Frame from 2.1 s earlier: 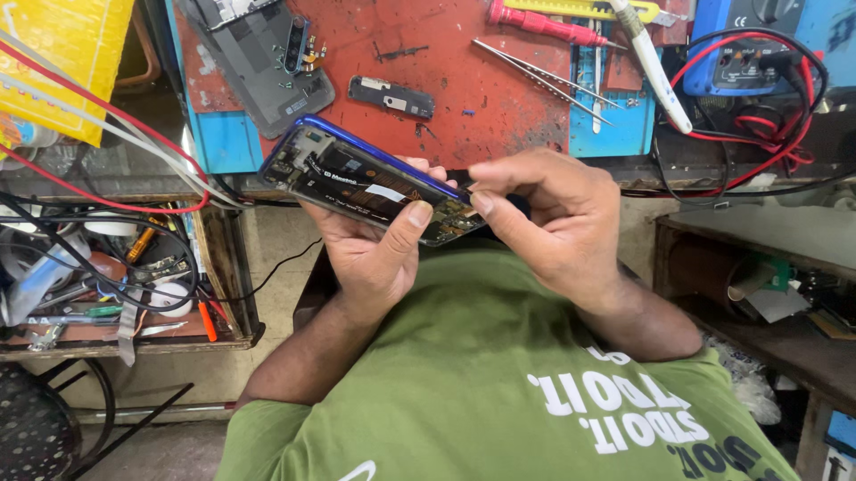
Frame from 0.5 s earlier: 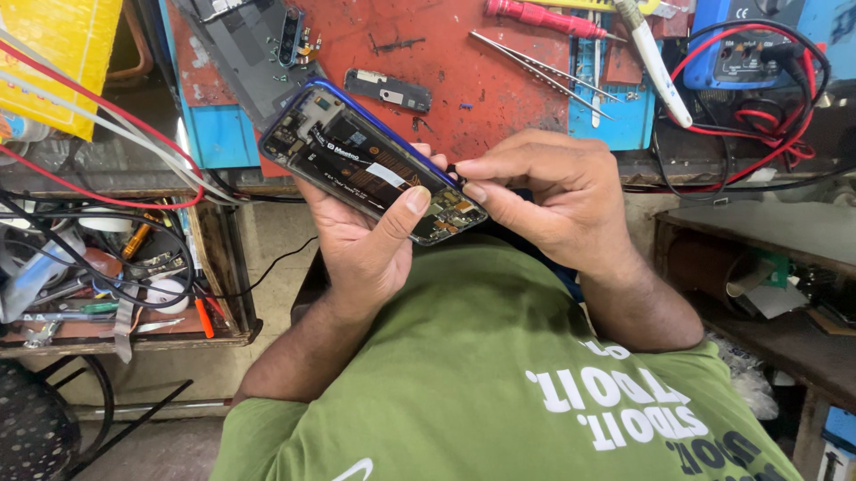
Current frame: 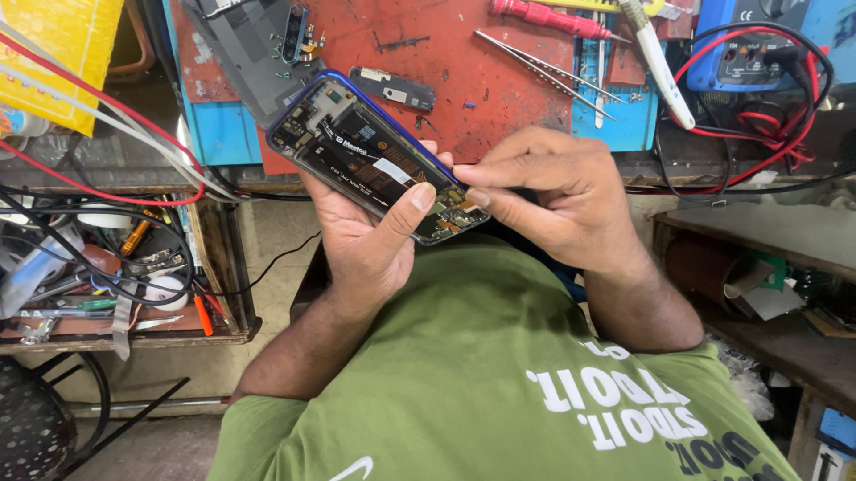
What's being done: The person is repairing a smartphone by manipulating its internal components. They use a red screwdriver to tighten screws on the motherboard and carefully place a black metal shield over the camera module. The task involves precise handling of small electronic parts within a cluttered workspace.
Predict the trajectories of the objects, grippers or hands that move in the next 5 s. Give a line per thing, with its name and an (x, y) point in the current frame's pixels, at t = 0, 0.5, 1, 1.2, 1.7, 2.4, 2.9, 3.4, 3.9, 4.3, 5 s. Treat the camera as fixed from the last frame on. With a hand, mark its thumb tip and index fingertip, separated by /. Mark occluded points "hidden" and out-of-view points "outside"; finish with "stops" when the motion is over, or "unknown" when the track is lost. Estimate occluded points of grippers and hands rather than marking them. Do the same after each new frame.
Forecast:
opened blue smartphone: (376, 159) (360, 185) (345, 189) (331, 181) (322, 179) (373, 174) (378, 175) (377, 172) (373, 172) (376, 165) (373, 175)
thin black plastic strip: (404, 43) (404, 43) (404, 43) (404, 43) (405, 37) (508, 135) (498, 137) (503, 131) (530, 117) (488, 147) (458, 166)
left hand: (422, 192)/(345, 126) (403, 215)/(374, 142) (387, 206)/(365, 135) (370, 195)/(346, 126) (340, 181)/(349, 123) (406, 191)/(384, 109) (401, 192)/(396, 116) (391, 187)/(393, 113) (390, 189)/(391, 106) (396, 190)/(396, 114) (409, 194)/(401, 122)
right hand: (481, 198)/(466, 172) (464, 204)/(445, 178) (445, 187)/(428, 167) (447, 89)/(448, 74) (412, 39)/outside (521, 152)/(544, 109) (512, 161)/(535, 118) (517, 156)/(542, 106) (550, 128)/(555, 60) (506, 167)/(523, 134) (470, 172)/(479, 149)

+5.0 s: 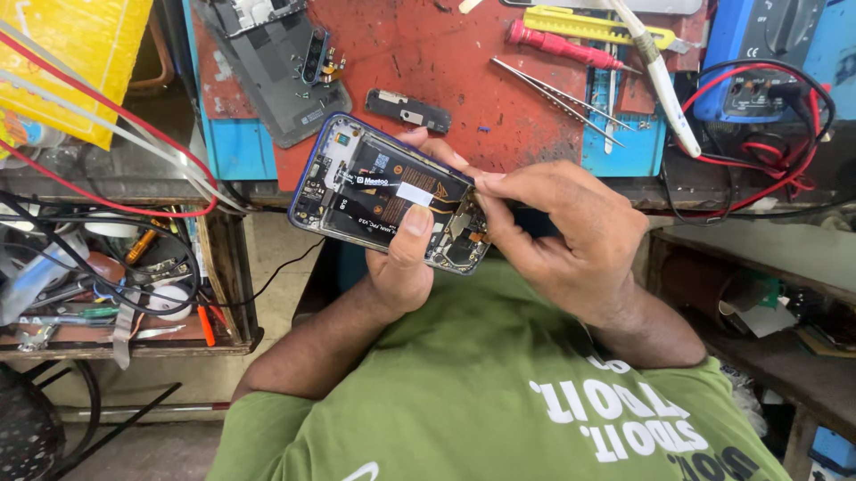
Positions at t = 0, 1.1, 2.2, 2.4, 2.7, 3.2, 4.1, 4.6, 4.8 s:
opened blue smartphone: (391, 194) (397, 188) (399, 186) (399, 187) (399, 189) (400, 190) (390, 176) (388, 177) (401, 174)
thin black plastic strip: (472, 187) (580, 141) (482, 183) (474, 188) (470, 190) hidden hidden hidden hidden
left hand: (425, 213)/(418, 143) (415, 196)/(415, 133) (424, 201)/(420, 135) (430, 205)/(423, 140) (430, 206)/(426, 140) (434, 207)/(425, 142) (400, 181)/(415, 123) (407, 186)/(419, 128) (417, 187)/(429, 128)
right hand: (484, 193)/(496, 173) (564, 149)/(571, 133) (500, 193)/(502, 171) (485, 193)/(488, 171) (484, 190)/(484, 172) (493, 201)/(478, 175) (504, 188)/(500, 160) (501, 218)/(491, 196) (505, 183)/(499, 166)

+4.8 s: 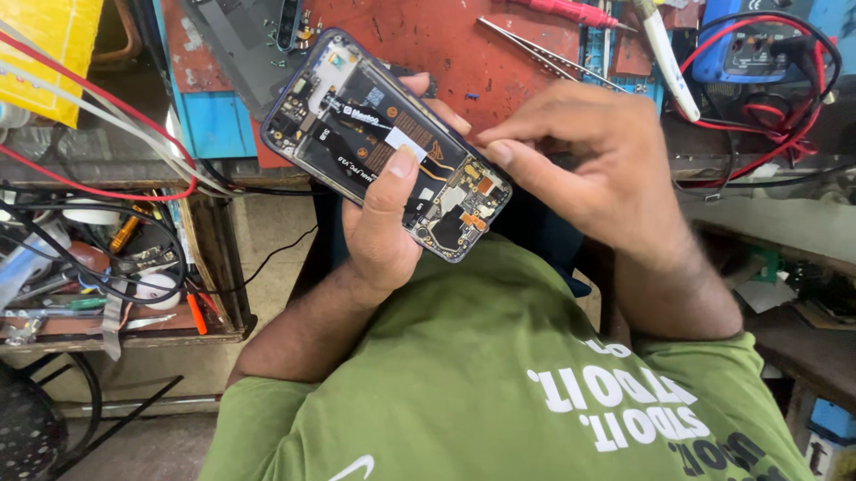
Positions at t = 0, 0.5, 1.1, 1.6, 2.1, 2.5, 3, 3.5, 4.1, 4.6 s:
opened blue smartphone: (385, 146) (389, 142) (397, 142) (400, 145) (396, 147) (482, 159) (427, 65) (411, 67) (411, 66) (419, 69)
left hand: (402, 159)/(414, 96) (408, 154)/(416, 94) (417, 154)/(427, 91) (416, 156)/(420, 92) (409, 159)/(412, 90) (523, 171)/(527, 132) (360, 95)/outside (373, 60)/outside (379, 61)/outside (384, 60)/outside
right hand: (495, 153)/(489, 134) (485, 150)/(483, 141) (481, 140)/(479, 125) (492, 160)/(484, 142) (495, 172)/(487, 146) (560, 196)/(544, 108) (500, 170)/(507, 83) (482, 82)/(487, 51) (484, 81)/(492, 52) (489, 85)/(493, 56)

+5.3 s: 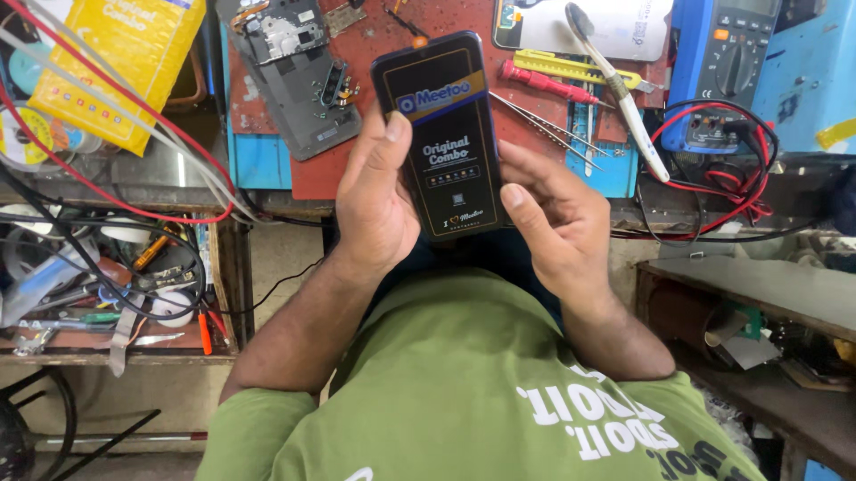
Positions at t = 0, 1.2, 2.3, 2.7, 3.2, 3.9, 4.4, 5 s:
opened blue smartphone: (440, 138) (325, 265) (329, 231) (426, 250) (428, 265) (433, 244) (453, 283) (452, 287)
black speaker module: hidden (385, 142) (385, 142) (385, 142) (428, 91) (489, 111) (441, 222) (443, 228)
left hand: (392, 123)/(423, 85) (271, 256)/(359, 180) (326, 233)/(327, 154) (354, 247)/(365, 213) (409, 256)/(407, 203) (418, 223)/(404, 164) (432, 252)/(447, 206) (434, 238)/(446, 215)
right hand: (509, 193)/(504, 146) (504, 173)/(502, 147) (442, 173)/(449, 143) (506, 213)/(492, 173) (457, 106)/(454, 87) (528, 124)/(523, 103) (482, 240)/(486, 226) (486, 235)/(484, 207)

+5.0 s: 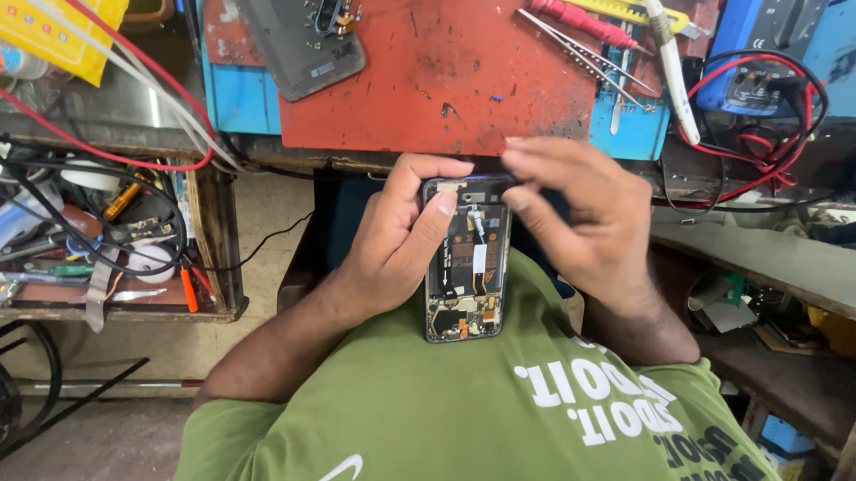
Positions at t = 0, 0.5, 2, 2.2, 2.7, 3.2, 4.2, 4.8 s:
opened blue smartphone: (465, 258) (475, 264) (422, 255) (419, 256) (390, 249) (301, 228) (269, 223) (269, 258)
black speaker module: (471, 192) (493, 198) (380, 195) (375, 194) (334, 186) (202, 175) (170, 170) (190, 221)
gray phone back cover: (302, 43) (302, 43) (302, 43) (302, 43) (302, 43) (302, 43) (256, 14) (215, 25)
small black camera lens bracket: (329, 15) (329, 15) (329, 15) (329, 15) outside outside stops
left hand: (447, 200)/(461, 172) (470, 200)/(488, 183) (398, 196)/(426, 186) (395, 197)/(423, 184) (362, 189)/(388, 175) (248, 173)/(275, 161) (205, 178)/(224, 153) (191, 229)/(215, 208)
right hand: (510, 199)/(510, 165) (516, 203)/(511, 170) outside outside outside (289, 80)/outside (253, 80)/outside (248, 121)/(240, 2)

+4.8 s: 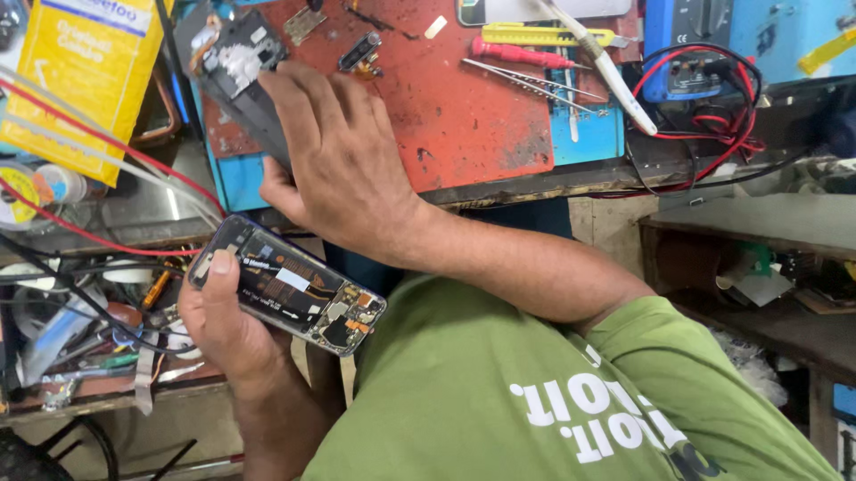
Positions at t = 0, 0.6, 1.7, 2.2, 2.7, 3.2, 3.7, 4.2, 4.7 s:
opened blue smartphone: (288, 285) (445, 276) (471, 237) (481, 234) (479, 234) stops
black speaker module: (222, 251) (416, 221) (474, 176) (482, 171) (481, 173) (480, 174) (479, 175) (477, 176) (471, 174)
gray phone back cover: (247, 87) (434, 107) (444, 95) stops
metal motherboard shield with orange flex cable: (241, 60) (411, 87) (421, 87) stops
red screwdriver: (522, 55) (522, 55) (581, 42) (623, 86) (590, 79) (570, 126) (561, 134) (560, 145) (514, 167)
left hand: (220, 260)/(240, 241) (409, 231)/(430, 215) (454, 178)/(479, 179) (465, 177)/(495, 178) (464, 178)/(494, 177) (465, 178)/(490, 175) (463, 180)/(487, 171) (464, 181)/(485, 183) (462, 179)/(483, 181)
right hand: (272, 164)/(271, 69) (483, 171)/(496, 73) (621, 62)/(615, 47) (570, 98)/(705, 49) (546, 103)/(660, 58) (528, 151)/(656, 73) (516, 159)/(621, 92) (513, 165)/(612, 109) (493, 179)/(559, 141)

